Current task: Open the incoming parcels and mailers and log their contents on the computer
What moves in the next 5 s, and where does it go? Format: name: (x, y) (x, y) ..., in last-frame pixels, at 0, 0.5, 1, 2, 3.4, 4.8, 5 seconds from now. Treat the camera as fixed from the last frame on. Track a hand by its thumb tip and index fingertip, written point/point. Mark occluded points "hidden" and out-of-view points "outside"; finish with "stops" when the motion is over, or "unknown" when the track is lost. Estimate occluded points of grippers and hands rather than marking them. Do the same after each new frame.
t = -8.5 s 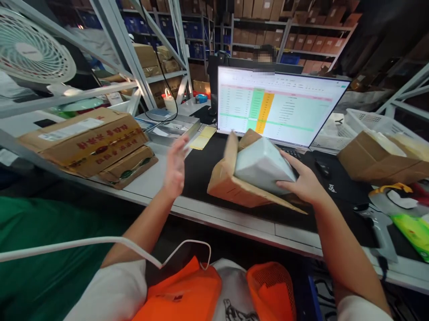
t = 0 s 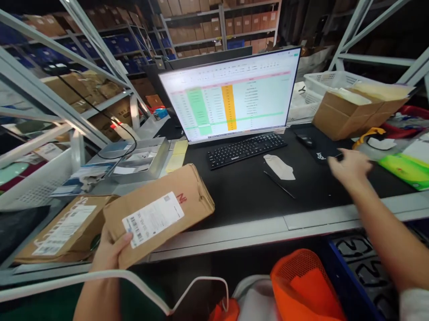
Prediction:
cardboard box with yellow tape: (160, 214) (161, 225) (189, 216) (212, 197) (154, 230) (185, 190) (185, 190)
gray barcode scanner: (343, 159) (348, 170) stops
slim black utility knife: (280, 185) (280, 185) (274, 178) (269, 190) (191, 180) (233, 195) (262, 143)
left hand: (138, 232)/(121, 212) (110, 245)/(116, 211) (138, 199)/(134, 181) (252, 214)/(239, 190) (85, 266)/(88, 239) (221, 205)/(210, 193) (220, 207)/(210, 195)
right hand: (324, 157)/(326, 155) (263, 148)/(266, 145) (277, 185)/(282, 185) (271, 192)/(262, 187) (192, 177)/(198, 187) (241, 192)/(235, 186) (262, 152)/(262, 150)

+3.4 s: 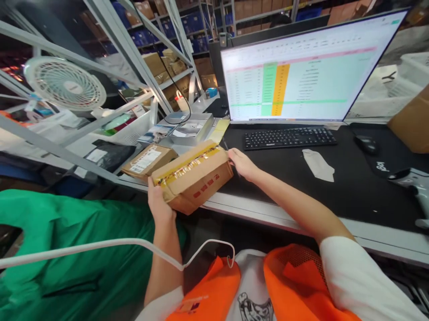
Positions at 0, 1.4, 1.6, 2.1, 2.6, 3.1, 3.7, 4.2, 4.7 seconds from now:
cardboard box with yellow tape: (194, 176) (221, 155) (222, 155) (192, 168) (198, 168) (219, 168) (224, 171) (233, 171) (227, 178)
slim black utility knife: (227, 149) (260, 172) (306, 133) (241, 165) (211, 175) (219, 182) (240, 161) (286, 164) (287, 171)
left hand: (157, 179)/(158, 167) (247, 176)/(240, 163) (245, 177)/(240, 165) (194, 193)/(170, 182) (226, 193)/(188, 183) (222, 200)/(198, 187) (226, 203)/(206, 190) (220, 176)/(216, 161) (227, 162)/(232, 152)
right hand: (229, 146)/(231, 157) (268, 170)/(264, 166) (302, 142)/(303, 141) (249, 167)/(244, 161) (218, 175)/(214, 170) (225, 182)/(221, 178) (251, 154)/(245, 151) (286, 157)/(284, 156) (243, 172)/(239, 154)

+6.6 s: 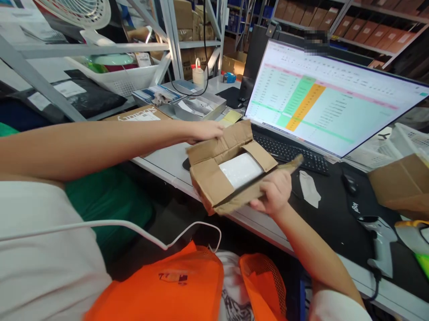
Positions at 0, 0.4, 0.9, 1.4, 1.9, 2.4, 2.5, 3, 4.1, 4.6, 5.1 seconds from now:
cardboard box with yellow tape: (233, 172) (233, 174) (234, 179) (233, 184) (240, 170) (243, 158) stops
slim black utility knife: (293, 188) (293, 188) (293, 188) (293, 188) (293, 188) (293, 188) (293, 188) (293, 188) (293, 188) (293, 188) (313, 207)
white bubble mailer: (240, 170) (240, 170) (240, 170) (242, 180) (262, 99) (385, 118) (390, 173) (384, 260) (336, 224) (379, 298) (322, 219)
right hand: (244, 202)/(253, 191) (252, 204)/(247, 204) (277, 153)/(277, 162) (284, 169)/(275, 172) (290, 159)/(286, 160) outside outside (383, 275)/(398, 271) (350, 239)/(347, 235) (319, 210)/(317, 207) unknown

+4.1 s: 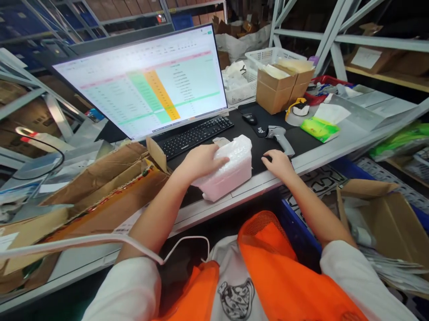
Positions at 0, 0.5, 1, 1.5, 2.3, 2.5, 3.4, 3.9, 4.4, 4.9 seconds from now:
slim black utility knife: (208, 162) (208, 162) (217, 168) (231, 177) (248, 153) stops
white bubble mailer: (227, 168) (237, 204) (193, 184) (204, 174) (198, 179) (198, 177) (215, 181) (231, 169) (232, 169) (229, 165)
pale blue product box: hidden hidden hidden hidden hidden hidden (221, 175) (239, 169) (236, 168) (232, 162)
left hand: (226, 159)/(217, 160) (222, 222)/(215, 231) (185, 189)/(178, 199) (196, 180)/(195, 187) (212, 154)/(207, 165) (204, 150)/(197, 165) (200, 161)/(203, 160) (242, 154)/(237, 152) (241, 166)/(238, 145) (248, 191)/(241, 181)
right hand: (264, 158)/(263, 156) (237, 158)/(236, 157) unknown

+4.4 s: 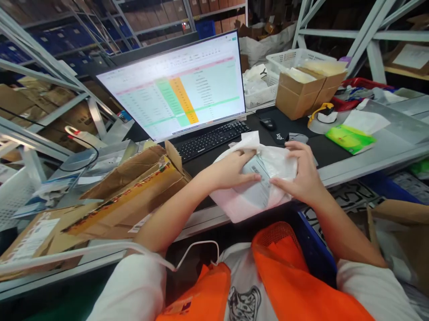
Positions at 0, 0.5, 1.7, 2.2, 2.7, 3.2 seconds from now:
white bubble mailer: (251, 180) (248, 173) (226, 179) (215, 151) (277, 156) (357, 132)
pale blue product box: (255, 178) (250, 169) (219, 182) (216, 172) (230, 153) hidden
left hand: (260, 176)/(258, 153) (265, 203)/(258, 190) (227, 200)/(233, 175) (228, 192)/(222, 157) (207, 152)/(203, 133) unknown
right hand: (272, 177)/(287, 165) (266, 165)/(274, 175) (242, 156)/(246, 164) (264, 196)/(248, 167) (301, 171)/(299, 173) (363, 180)/(364, 171)

